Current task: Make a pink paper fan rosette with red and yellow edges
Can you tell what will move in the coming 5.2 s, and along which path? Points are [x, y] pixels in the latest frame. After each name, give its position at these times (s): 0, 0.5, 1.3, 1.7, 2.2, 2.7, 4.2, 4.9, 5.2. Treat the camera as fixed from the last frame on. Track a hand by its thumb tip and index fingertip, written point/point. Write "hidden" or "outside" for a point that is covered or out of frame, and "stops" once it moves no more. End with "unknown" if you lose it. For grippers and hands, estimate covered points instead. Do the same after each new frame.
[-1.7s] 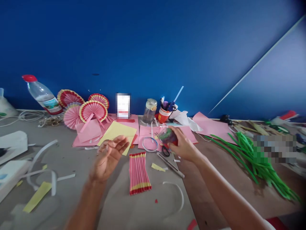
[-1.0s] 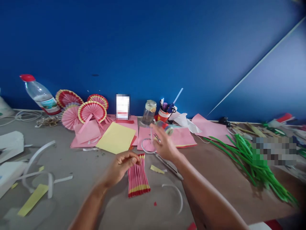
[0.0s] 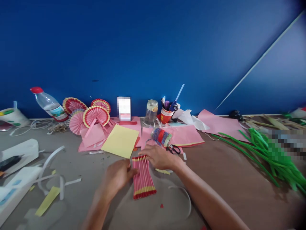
pleated pink paper with red and yellow edges: [142, 176] [140, 170] [135, 159] [135, 159] [133, 160] [137, 162] [131, 150] [138, 154] [139, 155]
left hand: [135, 168]/[129, 172] [142, 166]/[138, 164] [138, 162]/[131, 148] [138, 160]/[137, 158] [131, 152]/[132, 149] [135, 157]/[138, 152] [132, 150]/[131, 149] [139, 155]/[135, 152] [139, 156]/[138, 156]
right hand: [148, 156]/[140, 158] [143, 163]/[144, 161] [142, 154]/[144, 155] [140, 154]/[142, 155] [140, 153]/[142, 155] [142, 156]/[142, 156] [150, 141]/[147, 136] [137, 155]/[138, 155] [137, 155]/[139, 155]

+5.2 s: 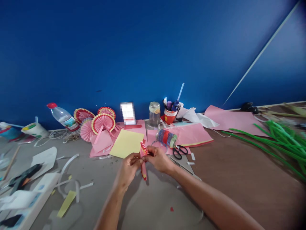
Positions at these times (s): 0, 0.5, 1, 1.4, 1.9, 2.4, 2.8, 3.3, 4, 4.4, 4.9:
pleated pink paper with red and yellow edges: [143, 158] [141, 161] [139, 159] [140, 160] [142, 161] [140, 165] [140, 168] [141, 162] [142, 162] [141, 168] [140, 168]
left hand: [145, 159]/[144, 158] [145, 160]/[144, 160] [143, 159]/[142, 154] [145, 160]/[145, 158] [146, 161]/[146, 156] [146, 162]/[143, 161] [144, 161]/[139, 164] [144, 161]/[141, 162] stops
right hand: [143, 158]/[145, 158] [144, 161]/[145, 160] [144, 156]/[143, 154] [141, 160]/[144, 157] [140, 162]/[146, 158] [140, 164]/[138, 160] [141, 166]/[136, 162] [140, 164]/[139, 153] [140, 157]/[142, 156] [141, 159]/[142, 161] [142, 159]/[141, 162]

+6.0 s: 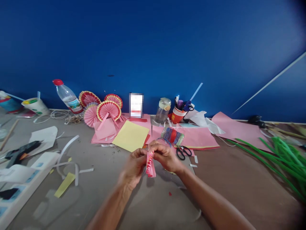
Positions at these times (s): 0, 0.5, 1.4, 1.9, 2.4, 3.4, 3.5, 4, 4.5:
pleated pink paper with red and yellow edges: [150, 164] [149, 164] [143, 153] [148, 154] [145, 148] [143, 148] [142, 143] [146, 149] [158, 166]
left hand: [155, 156]/[149, 155] [154, 155]/[149, 156] [150, 153]/[145, 150] [151, 156]/[148, 154] [141, 151]/[141, 151] unknown
right hand: [150, 153]/[150, 156] [151, 155]/[150, 157] [154, 146]/[148, 138] [154, 150]/[146, 146] [152, 155]/[153, 156] [154, 149]/[153, 153] [149, 156]/[149, 159] [153, 162]/[149, 162] [160, 151]/[154, 153]

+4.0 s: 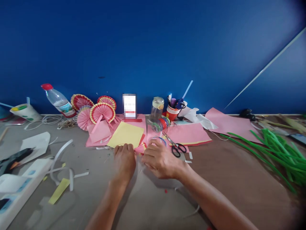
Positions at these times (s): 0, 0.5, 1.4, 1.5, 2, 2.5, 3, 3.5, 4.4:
pleated pink paper with red and yellow edges: [140, 149] [152, 165] [138, 145] [138, 146] [154, 170] [129, 142] [143, 148] [146, 151] [141, 150]
left hand: [131, 151]/[132, 151] [140, 156]/[143, 160] [131, 147]/[132, 149] [129, 147]/[131, 148] [144, 158]/[147, 162] [128, 147]/[128, 146] [133, 149]/[135, 151] [141, 153]/[141, 154] [142, 152]/[141, 153]
right hand: [147, 162]/[143, 162] [153, 150]/[147, 152] [141, 161]/[141, 163] [141, 164]/[140, 165] [155, 141]/[154, 144] [145, 156]/[141, 159] [146, 155]/[141, 145] [159, 137]/[157, 135] [143, 152]/[142, 154]

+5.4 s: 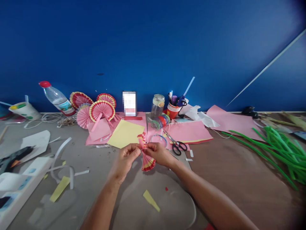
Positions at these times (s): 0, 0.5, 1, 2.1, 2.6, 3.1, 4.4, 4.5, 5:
pleated pink paper with red and yellow edges: [145, 154] [145, 154] [145, 159] [143, 153] [143, 154] [146, 155] [150, 165] [150, 166] [154, 167]
left hand: [141, 149]/[141, 153] [146, 154]/[149, 153] [147, 156]/[148, 158] [146, 152]/[143, 154] [147, 151]/[142, 153] [148, 157]/[145, 158] [141, 155]/[146, 157] [141, 155]/[146, 157] [143, 158]/[149, 158]
right hand: [142, 149]/[147, 155] [150, 156]/[149, 161] [148, 151]/[147, 155] [159, 169]/[155, 172] [146, 153]/[147, 155] [152, 149]/[149, 151] [147, 153]/[145, 155] [149, 152]/[148, 155] [150, 154]/[148, 158]

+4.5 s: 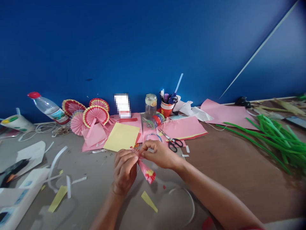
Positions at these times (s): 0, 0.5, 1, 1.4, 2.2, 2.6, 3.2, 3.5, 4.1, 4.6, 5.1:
pleated pink paper with red and yellow edges: [144, 167] [148, 167] [142, 157] [142, 152] [142, 156] [144, 160] [142, 151] [144, 148] [151, 163] [148, 161] [139, 157]
left hand: [135, 157]/[138, 159] [137, 159]/[142, 160] [134, 155]/[136, 153] [135, 152]/[138, 153] [139, 152]/[138, 151] [144, 158]/[141, 162] [138, 151]/[139, 156] [141, 151]/[138, 163] [142, 157]/[143, 161] [143, 155]/[142, 156] [139, 151]/[135, 158]
right hand: [143, 153]/[142, 156] [143, 155]/[142, 159] [155, 144]/[155, 146] [153, 137]/[156, 141] [144, 152]/[147, 154] [143, 149]/[147, 152] [143, 157]/[144, 161] [143, 158]/[142, 164] [144, 150]/[144, 154] [147, 145]/[143, 144] [141, 151]/[141, 154]

